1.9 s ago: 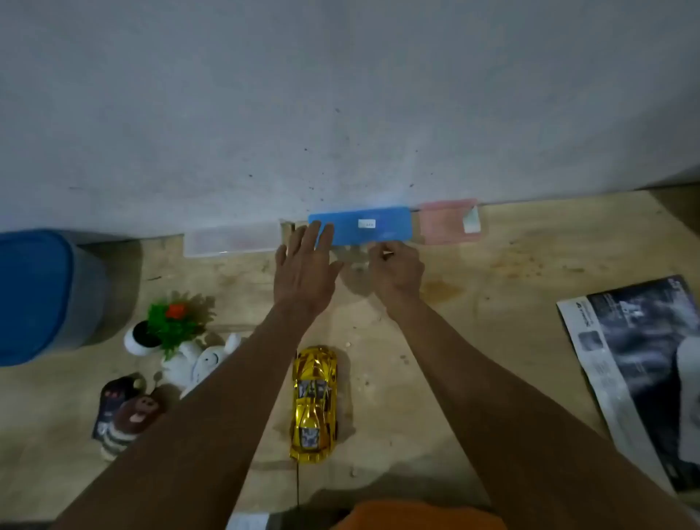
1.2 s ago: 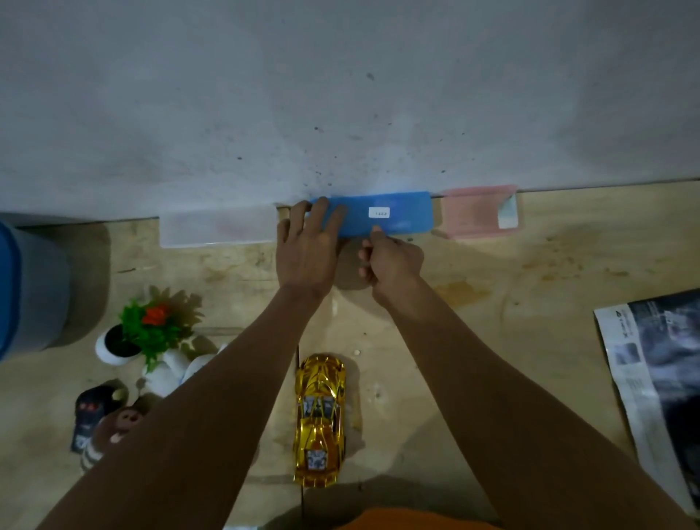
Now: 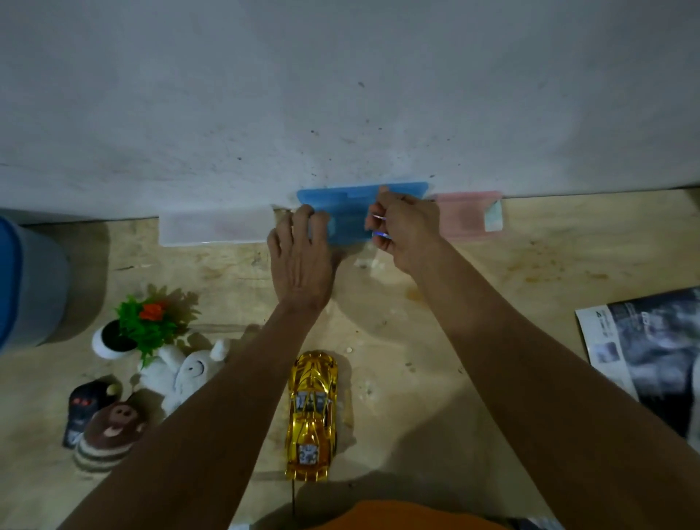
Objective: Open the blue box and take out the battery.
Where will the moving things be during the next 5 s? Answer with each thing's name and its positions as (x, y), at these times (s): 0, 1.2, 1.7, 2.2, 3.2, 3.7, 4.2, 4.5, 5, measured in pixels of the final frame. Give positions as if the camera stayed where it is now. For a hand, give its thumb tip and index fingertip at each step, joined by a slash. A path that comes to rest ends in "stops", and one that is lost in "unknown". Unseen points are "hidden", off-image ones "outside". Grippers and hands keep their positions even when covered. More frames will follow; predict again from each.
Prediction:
bunch of three blue-and-white batteries: hidden hidden hidden (371, 241) (374, 261) (375, 270) (382, 270) (384, 270) (381, 278)
right hand: (380, 188)/(376, 200) (367, 238)/(380, 227) (365, 238)/(378, 234) (353, 243)/(377, 237) (363, 270)/(374, 268) (355, 271)/(380, 257) (359, 280)/(387, 256) (365, 276)/(390, 254) (398, 220)/(401, 185)

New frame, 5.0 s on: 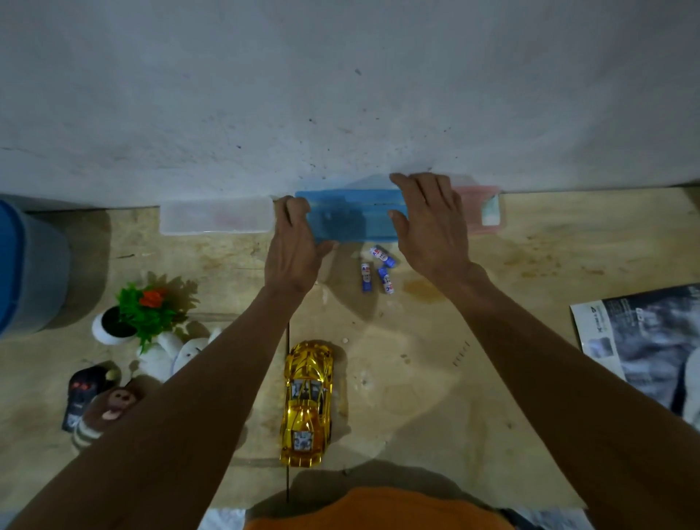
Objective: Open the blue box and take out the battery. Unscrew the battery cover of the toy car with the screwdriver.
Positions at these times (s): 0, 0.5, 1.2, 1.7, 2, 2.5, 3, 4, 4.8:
red and clear screwdriver: hidden hidden hidden hidden hidden hidden hidden (189, 235) (251, 236)
left hand: (334, 245)/(306, 214) (332, 235)/(318, 205) (338, 226)/(328, 200) (218, 249)/(208, 218) (186, 243)/(179, 206) (185, 237)/(185, 206) (175, 241)/(147, 203) (182, 249)/(173, 217) (199, 258)/(179, 223)
right hand: (396, 212)/(399, 178) (391, 232)/(392, 215) (387, 237)/(387, 212) (279, 247)/(280, 240) (213, 233)/(215, 253) (211, 222)/(205, 237) (195, 197)/(198, 225) (204, 234)/(205, 239) (248, 236)/(262, 225)

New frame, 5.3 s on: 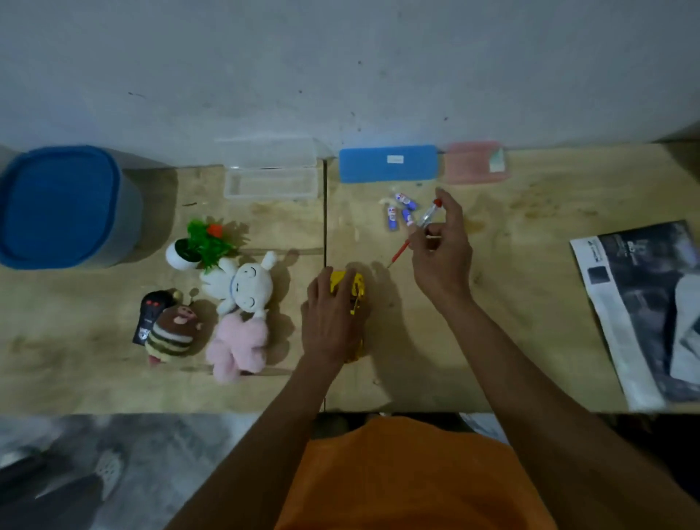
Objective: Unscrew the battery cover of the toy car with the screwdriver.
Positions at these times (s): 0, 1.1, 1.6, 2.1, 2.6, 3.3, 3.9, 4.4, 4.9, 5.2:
red and clear screwdriver: (417, 233) (412, 279) (373, 353) (414, 310) (482, 287) (462, 309) (440, 314) (428, 319) (414, 325) (404, 326)
gold toy car: (347, 309) (321, 373) (304, 429) (354, 403) (406, 369) (395, 387) (389, 388) (380, 388) (377, 396) (371, 410)
left hand: (367, 303)/(350, 268) (361, 358)/(318, 298) (305, 409)/(294, 341) (378, 373)/(352, 312) (424, 344)/(393, 268) (419, 394)/(384, 287) (415, 410)/(378, 289) (407, 415)/(370, 294) (404, 420)/(365, 299) (401, 436)/(364, 312)
right hand: (417, 224)/(437, 190) (412, 271)/(446, 226) (372, 347)/(405, 293) (409, 306)/(452, 236) (475, 281)/(538, 199) (446, 301)/(510, 228) (436, 311)/(469, 235) (423, 306)/(474, 231) (412, 312)/(454, 251) (402, 320)/(432, 260)

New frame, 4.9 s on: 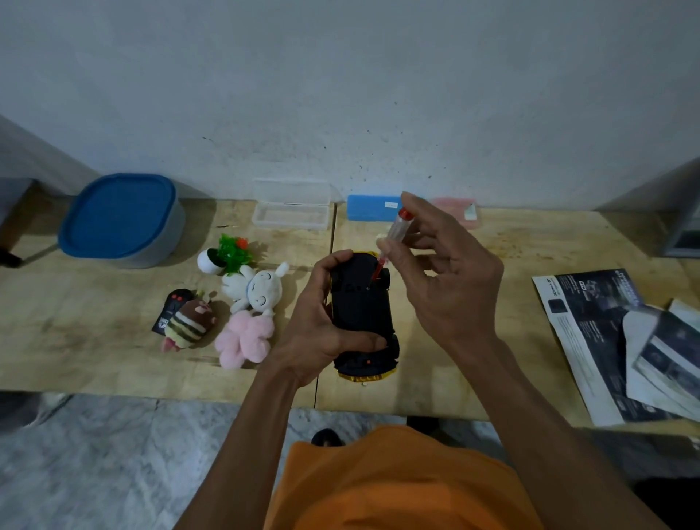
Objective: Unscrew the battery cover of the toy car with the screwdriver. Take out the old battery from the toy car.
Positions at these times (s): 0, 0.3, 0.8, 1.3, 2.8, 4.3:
red and clear screwdriver: (390, 243) (384, 250) (372, 246) (341, 315) (379, 287) (410, 323)
gold toy car: (364, 316) (360, 325) (345, 340) (328, 352) (321, 303) (337, 318)
black battery cover: (364, 307) (364, 307) (364, 307) (315, 346) (357, 294) (365, 300)
left hand: (383, 349)/(360, 260) (380, 360)/(359, 270) (359, 380)/(345, 283) (339, 389)/(330, 290) (334, 331)/(319, 267) (350, 346)/(338, 276)
right hand: (390, 235)/(414, 192) (383, 245)/(402, 203) (361, 250)/(369, 214) (326, 321)/(315, 319) (366, 292)/(367, 291) (407, 308)/(411, 313)

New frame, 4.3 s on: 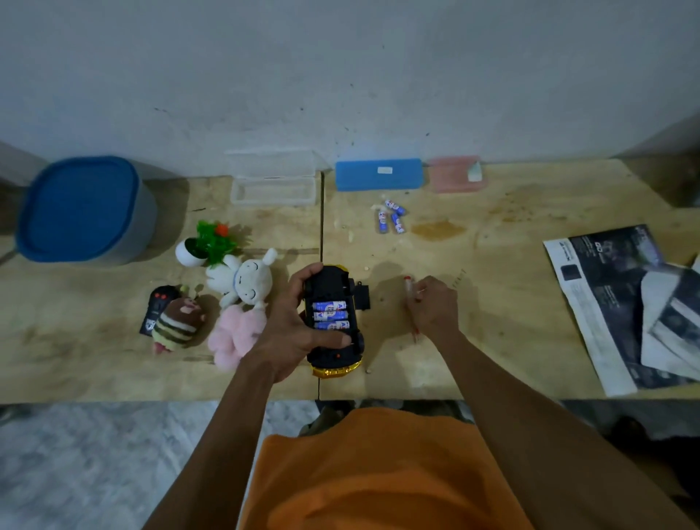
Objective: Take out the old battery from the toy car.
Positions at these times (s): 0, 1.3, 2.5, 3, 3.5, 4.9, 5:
red and clear screwdriver: (412, 304) hidden hidden hidden (413, 324) stops
gold toy car: (332, 319) (332, 296) (339, 282) (342, 281) (343, 275) (331, 274) (330, 276)
bunch of three blue-and-white batteries: (330, 315) (334, 293) (338, 280) (356, 262) (346, 272) (336, 282) (335, 282)
left hand: (349, 350)/(329, 270) (353, 326)/(331, 244) (347, 320)/(340, 232) (355, 325)/(346, 230) (350, 315)/(344, 224) (346, 309)/(326, 228) (345, 311)/(326, 230)
right hand: (409, 288)/(413, 293) (357, 276)/(344, 274) (339, 258)/(331, 261) (326, 276)/(328, 277) (326, 274)/(326, 270) (359, 277)/(352, 289) (358, 275)/(349, 283)

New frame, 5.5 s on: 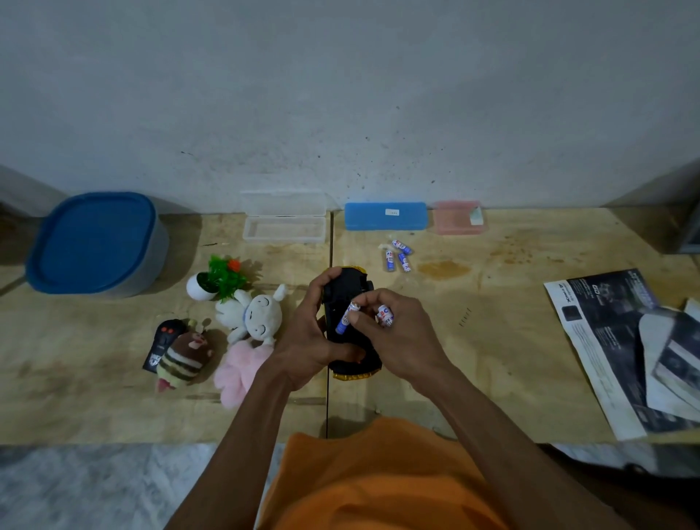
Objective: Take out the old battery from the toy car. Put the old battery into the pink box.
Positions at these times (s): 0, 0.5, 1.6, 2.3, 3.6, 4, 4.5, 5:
gold toy car: (351, 323) (316, 341) (318, 349) (305, 324) stops
bunch of three blue-and-white batteries: (366, 316) (413, 328) (396, 354) hidden (491, 211) (477, 208) (455, 216) (455, 216)
pink plastic box: (458, 217) (458, 217) (458, 217) (458, 217) (471, 205) (464, 208) (466, 211) (465, 214)
left hand: (360, 357)/(347, 277) (325, 375)/(313, 301) (320, 380)/(310, 305) (439, 250)/(430, 226) (448, 233)/(448, 198) (447, 235)/(444, 201) (450, 227)/(442, 210) (454, 235)/(450, 216)
right hand: (351, 311)/(352, 307) (399, 293)/(395, 307) (383, 317)/(383, 325) (486, 225)/(484, 240) (483, 193)/(487, 189) (470, 205)/(470, 197) (485, 211)/(488, 204) (485, 224)/(474, 221)

